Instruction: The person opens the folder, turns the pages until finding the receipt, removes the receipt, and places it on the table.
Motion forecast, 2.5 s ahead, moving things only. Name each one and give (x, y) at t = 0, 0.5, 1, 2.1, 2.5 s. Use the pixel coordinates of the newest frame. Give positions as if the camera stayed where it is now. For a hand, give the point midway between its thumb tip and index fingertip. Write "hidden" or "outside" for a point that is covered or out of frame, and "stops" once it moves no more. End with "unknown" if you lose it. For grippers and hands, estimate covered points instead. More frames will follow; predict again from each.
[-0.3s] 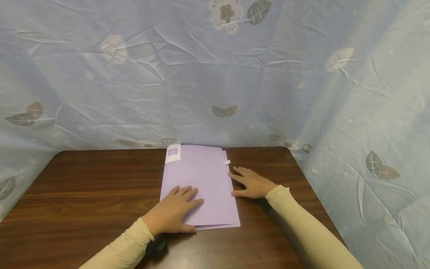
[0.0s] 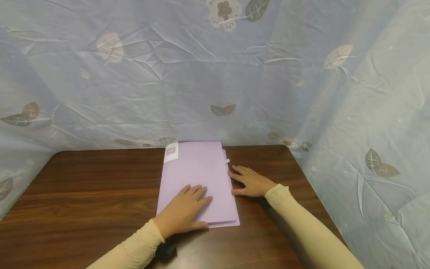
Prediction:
purple folder: (196, 183) (196, 182) (196, 182) (191, 183) (185, 186)
left hand: (210, 211) (225, 213) (230, 209) (201, 185) (168, 178)

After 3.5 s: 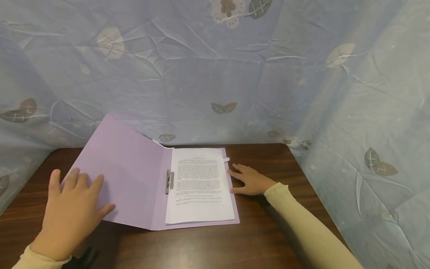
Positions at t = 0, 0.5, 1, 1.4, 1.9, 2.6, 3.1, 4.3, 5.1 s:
purple folder: (161, 183) (158, 188) (158, 189) (159, 190) (166, 193) (180, 197) (187, 196) stops
white printed page: (199, 184) (199, 184) (199, 184) (199, 185) (204, 189) (220, 192) (226, 193) stops
left hand: (108, 195) (127, 198) (131, 203) (132, 203) (137, 204) (146, 194) (151, 193) (181, 186) (187, 193)

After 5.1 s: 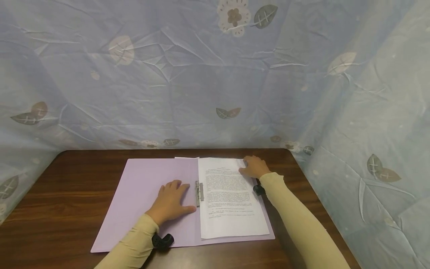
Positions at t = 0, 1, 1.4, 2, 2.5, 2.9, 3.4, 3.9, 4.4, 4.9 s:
white printed page: (230, 197) (230, 196) (230, 195) (229, 195) (229, 195) (231, 193) (229, 194) (229, 194) (228, 192) (223, 190)
right hand: (241, 164) (245, 161) (243, 162) (243, 162) (247, 172) (247, 169) (248, 176) (251, 183) (250, 176) (240, 170)

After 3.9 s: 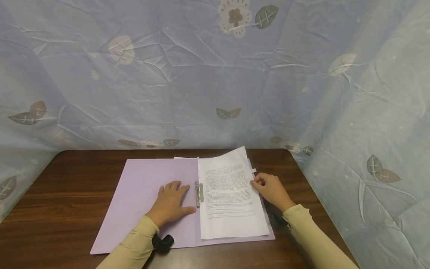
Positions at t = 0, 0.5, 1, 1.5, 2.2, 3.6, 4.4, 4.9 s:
white printed page: (229, 194) (228, 192) (224, 191) (214, 192) (183, 191) (174, 197) stops
left hand: (191, 197) (192, 196) (191, 197) (191, 196) (167, 170) (153, 178) (156, 185) (160, 189)
right hand: (251, 184) (250, 176) (240, 170) (216, 165) (169, 178) (239, 174) (251, 178) (248, 181)

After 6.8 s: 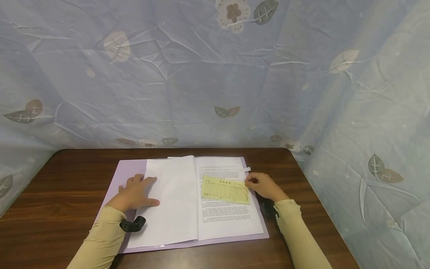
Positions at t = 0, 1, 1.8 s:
yellow receipt: (225, 191) (243, 174) (273, 169)
right hand: (245, 184) (263, 164) (286, 156)

